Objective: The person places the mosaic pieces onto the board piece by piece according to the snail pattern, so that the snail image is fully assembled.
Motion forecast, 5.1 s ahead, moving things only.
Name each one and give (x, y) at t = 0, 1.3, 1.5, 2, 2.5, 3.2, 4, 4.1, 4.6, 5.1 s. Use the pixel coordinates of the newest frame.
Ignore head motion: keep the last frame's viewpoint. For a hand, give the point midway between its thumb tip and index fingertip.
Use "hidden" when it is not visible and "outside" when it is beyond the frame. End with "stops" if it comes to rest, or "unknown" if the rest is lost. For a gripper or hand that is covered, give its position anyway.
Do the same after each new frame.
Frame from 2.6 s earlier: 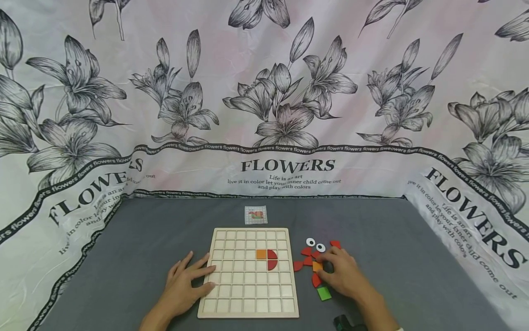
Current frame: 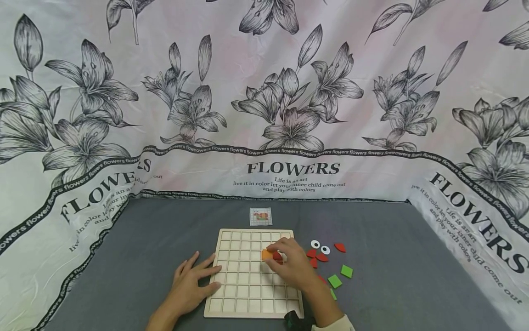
orange square tile: (267, 255) (267, 265) stops
right hand: (270, 255) (270, 264) (270, 265) (271, 259) (288, 246) (323, 244) (325, 253) (326, 254) (325, 258) (321, 260)

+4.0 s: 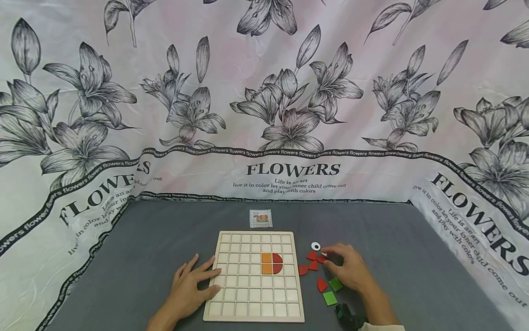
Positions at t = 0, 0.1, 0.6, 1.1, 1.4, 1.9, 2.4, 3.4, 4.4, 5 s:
red quarter-circle tile: (321, 259) (321, 259) (321, 262) (318, 263) (318, 263) (318, 266) (323, 258) (304, 241) (263, 237) (255, 244)
right hand: (326, 255) (326, 256) (325, 260) (321, 262) (320, 262) (321, 265) (326, 256) (307, 242) (266, 238) (259, 244)

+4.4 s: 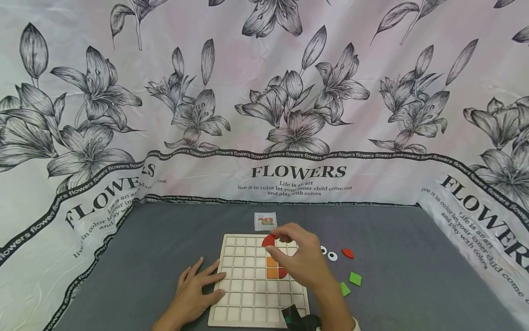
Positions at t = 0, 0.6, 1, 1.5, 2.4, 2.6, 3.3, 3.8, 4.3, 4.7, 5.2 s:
red quarter-circle tile: (269, 241) (261, 248) (260, 254) (261, 260) stops
right hand: (272, 242) (264, 247) (263, 253) (265, 258) (265, 259) (265, 258) (276, 241) (299, 238) (321, 258) (329, 275) (332, 285)

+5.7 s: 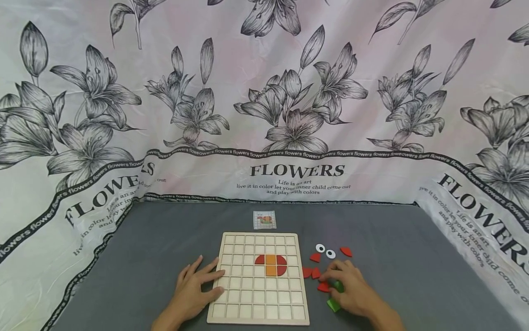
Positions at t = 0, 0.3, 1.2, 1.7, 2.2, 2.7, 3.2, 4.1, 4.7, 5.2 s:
red quarter-circle tile: (324, 288) (323, 286) (311, 264) (292, 255) (271, 256) (261, 261) (259, 271) stops
right hand: (328, 285) (325, 285) (314, 263) (296, 255) (275, 255) (266, 260) (262, 267) (259, 272) (260, 269) (262, 267)

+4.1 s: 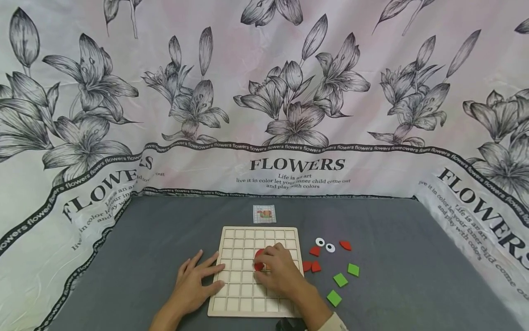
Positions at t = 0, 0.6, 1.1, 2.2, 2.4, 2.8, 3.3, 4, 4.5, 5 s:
right hand: (260, 266) (261, 264) (263, 262) (312, 236) (317, 239) (318, 250) (317, 258) (317, 269) (317, 269) (307, 265)

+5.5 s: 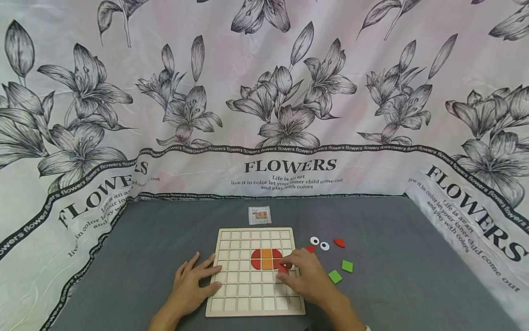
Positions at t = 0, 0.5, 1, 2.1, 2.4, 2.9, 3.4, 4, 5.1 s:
green square tile: (329, 294) (329, 294) (329, 294) (329, 294) (329, 294) (329, 294) (329, 294) (331, 293) (316, 275)
right hand: (282, 269) (279, 275) (279, 275) (289, 266) (305, 269) (327, 282) (331, 291) (334, 294) (323, 278)

